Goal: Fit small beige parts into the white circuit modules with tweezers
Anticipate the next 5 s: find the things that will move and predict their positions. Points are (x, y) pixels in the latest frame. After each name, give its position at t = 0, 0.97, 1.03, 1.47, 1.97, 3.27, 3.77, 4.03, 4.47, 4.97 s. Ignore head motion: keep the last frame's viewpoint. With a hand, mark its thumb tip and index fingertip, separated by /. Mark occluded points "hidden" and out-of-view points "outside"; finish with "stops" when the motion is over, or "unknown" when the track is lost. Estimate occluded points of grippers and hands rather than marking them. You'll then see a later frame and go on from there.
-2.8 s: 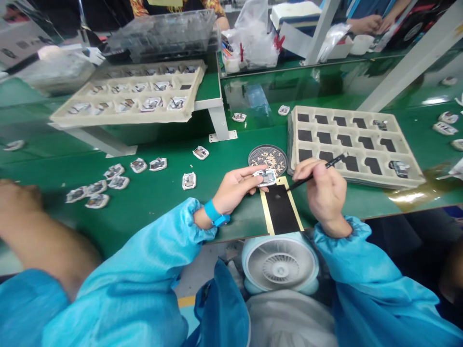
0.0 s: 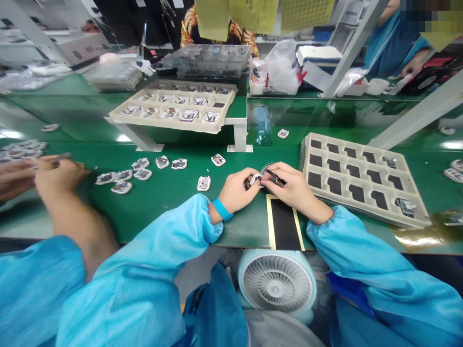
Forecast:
black tweezers: (276, 178) (298, 164) (304, 160) (306, 164) (294, 160) (323, 207) (324, 205) (353, 202) (373, 179) (394, 155)
white circuit module: (255, 179) (256, 177) (257, 177) (211, 141) hidden hidden hidden hidden hidden hidden
white circuit module: hidden hidden hidden hidden hidden (281, 201) (281, 201) (278, 195) (275, 190) (277, 198)
small dark circuit board: (389, 162) (389, 162) (389, 162) (389, 162) (389, 162) (389, 162) (389, 162) (389, 162) (397, 157) (350, 170)
left hand: (258, 181)/(261, 179) (255, 177)/(256, 177) (256, 177)/(257, 176) (211, 137)/(210, 133) (234, 143)/(227, 132) (284, 206)/(283, 193) (284, 207)/(284, 195) (287, 201)/(281, 183) (285, 190)/(274, 185) (284, 190)/(279, 190)
right hand: (264, 180)/(263, 179) (286, 160)/(286, 167) (295, 156)/(290, 166) (303, 156)/(293, 168) (286, 165)/(283, 163) (303, 209)/(306, 205) (305, 209)/(307, 207) (355, 197)/(343, 196) (387, 159)/(397, 159) (373, 158)/(374, 155)

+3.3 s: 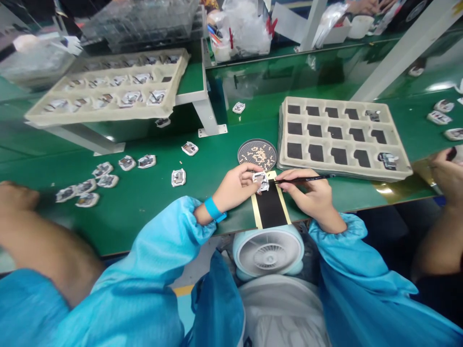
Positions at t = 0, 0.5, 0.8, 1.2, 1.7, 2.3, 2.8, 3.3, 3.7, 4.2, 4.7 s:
black tweezers: (302, 179) (303, 178) (331, 169) (352, 139) (375, 106) (277, 163) (279, 163) (277, 160) (279, 162) (279, 163) (274, 163)
white circuit module: (261, 181) (261, 182) (256, 176) (252, 172) (255, 180) (255, 171) stops
small dark circuit board: (373, 116) (373, 116) (373, 116) (378, 110) (329, 134) (258, 170) stops
left hand: (264, 186)/(262, 173) (264, 187)/(264, 174) (265, 181)/(259, 162) (260, 170)/(251, 165) (260, 170)/(258, 170) (253, 177)/(257, 157) (259, 179)/(259, 156) (261, 178)/(258, 158) (261, 180)/(261, 160) (260, 174)/(259, 167) (255, 175)/(256, 173)
right hand: (282, 186)/(285, 181) (285, 185)/(287, 182) (332, 163)/(321, 164) (370, 113)/(380, 112) (352, 114)/(353, 111) (263, 174)/(267, 181) (264, 172)/(270, 179) (259, 174)/(267, 164) (261, 175)/(266, 164) (258, 173)/(265, 167) (256, 173)/(261, 166)

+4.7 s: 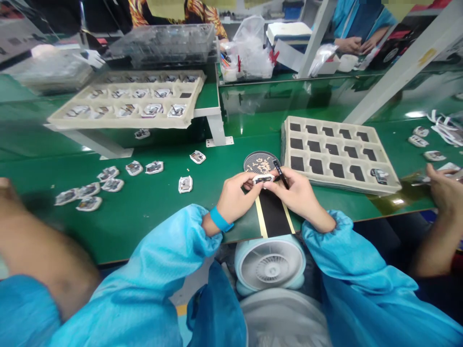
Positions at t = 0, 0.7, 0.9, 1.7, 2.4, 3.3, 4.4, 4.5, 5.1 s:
black tweezers: (281, 173) (274, 179) (270, 168) (311, 170) (311, 183) (322, 196) (324, 198) (327, 196) (348, 180)
white circuit module: (263, 179) (256, 179) (249, 175) hidden hidden hidden hidden hidden hidden
white circuit module: hidden hidden hidden hidden (268, 180) (277, 189) (280, 194) (281, 192) (275, 188)
left hand: (263, 184)/(263, 182) (255, 183)/(259, 181) (247, 175)/(249, 175) (211, 130)/(204, 127) (275, 181)/(271, 173) (278, 193)/(280, 180) (282, 196)/(281, 182) (282, 197)/(282, 182) (277, 192)/(277, 178)
right hand: (265, 181)/(268, 175) (265, 182)/(261, 181) (261, 170)/(261, 168) (298, 175)/(298, 175) (296, 188)/(299, 183) (300, 198)/(303, 194) (301, 196)/(303, 193) (304, 194)/(308, 192) (346, 175)/(337, 179)

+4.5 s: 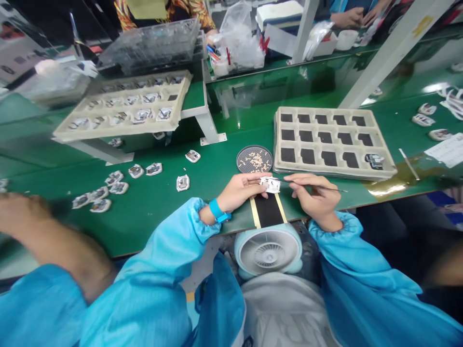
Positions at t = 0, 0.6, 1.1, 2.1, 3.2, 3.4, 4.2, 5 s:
black tweezers: (313, 186) (333, 169) (314, 171) (283, 174) (277, 173) (278, 171) (288, 170) (267, 172)
white circuit module: (271, 185) (267, 180) (264, 185) (259, 178) (256, 178) (256, 178) (256, 181) (239, 178)
small dark circuit board: (375, 160) (375, 160) (339, 166) (263, 178) (261, 177) (261, 176) hidden hidden
left hand: (270, 189)/(273, 175) (266, 185)/(268, 172) (267, 182)/(263, 179) (267, 190)/(265, 167) (264, 182)/(264, 171) (264, 182)/(263, 178) (260, 182)/(263, 178) (249, 173)/(250, 175)
right hand: (291, 186)/(294, 184) (330, 165)/(323, 169) unknown

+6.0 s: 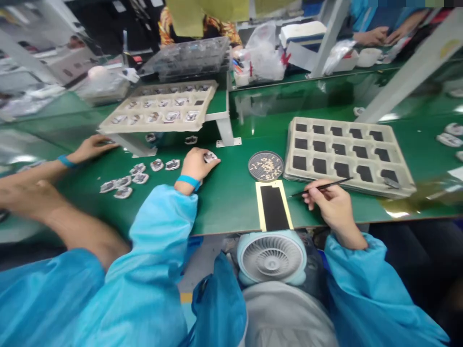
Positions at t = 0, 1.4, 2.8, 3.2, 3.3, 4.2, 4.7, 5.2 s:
black tweezers: (322, 187) (308, 194) (447, 168) (415, 184) (407, 188) (294, 181) stops
white circuit module: (210, 157) (268, 183) (274, 186) (273, 185) (275, 186) (268, 189) (272, 184) (273, 183)
small dark circuit board: (391, 182) (391, 182) (391, 182) (391, 182) (387, 179) (279, 185) (273, 185) (274, 183)
left hand: (219, 162)/(211, 157) (274, 198)/(275, 175) (275, 189)/(270, 179) (275, 192)/(273, 177) (276, 194)/(275, 178) (275, 181)/(270, 183) (271, 189)/(273, 176) (275, 193)/(276, 175)
right hand: (310, 188)/(309, 190) (291, 193)/(288, 191) (420, 166)/(410, 170) unknown

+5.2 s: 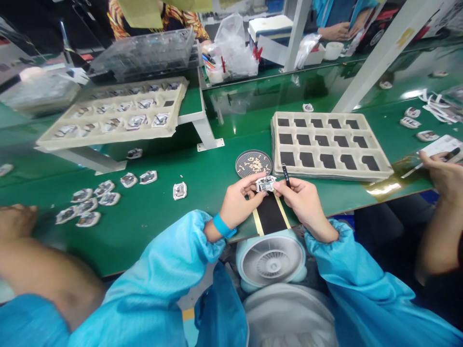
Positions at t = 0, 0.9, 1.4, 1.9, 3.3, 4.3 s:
black tweezers: (287, 177) (281, 178) (282, 178) (279, 177) (284, 175) (272, 184)
right hand: (273, 184)/(277, 192) (267, 185)/(272, 178) (267, 186)/(270, 179) (266, 190)/(265, 181) (273, 185)/(274, 183) (268, 186)/(264, 183)

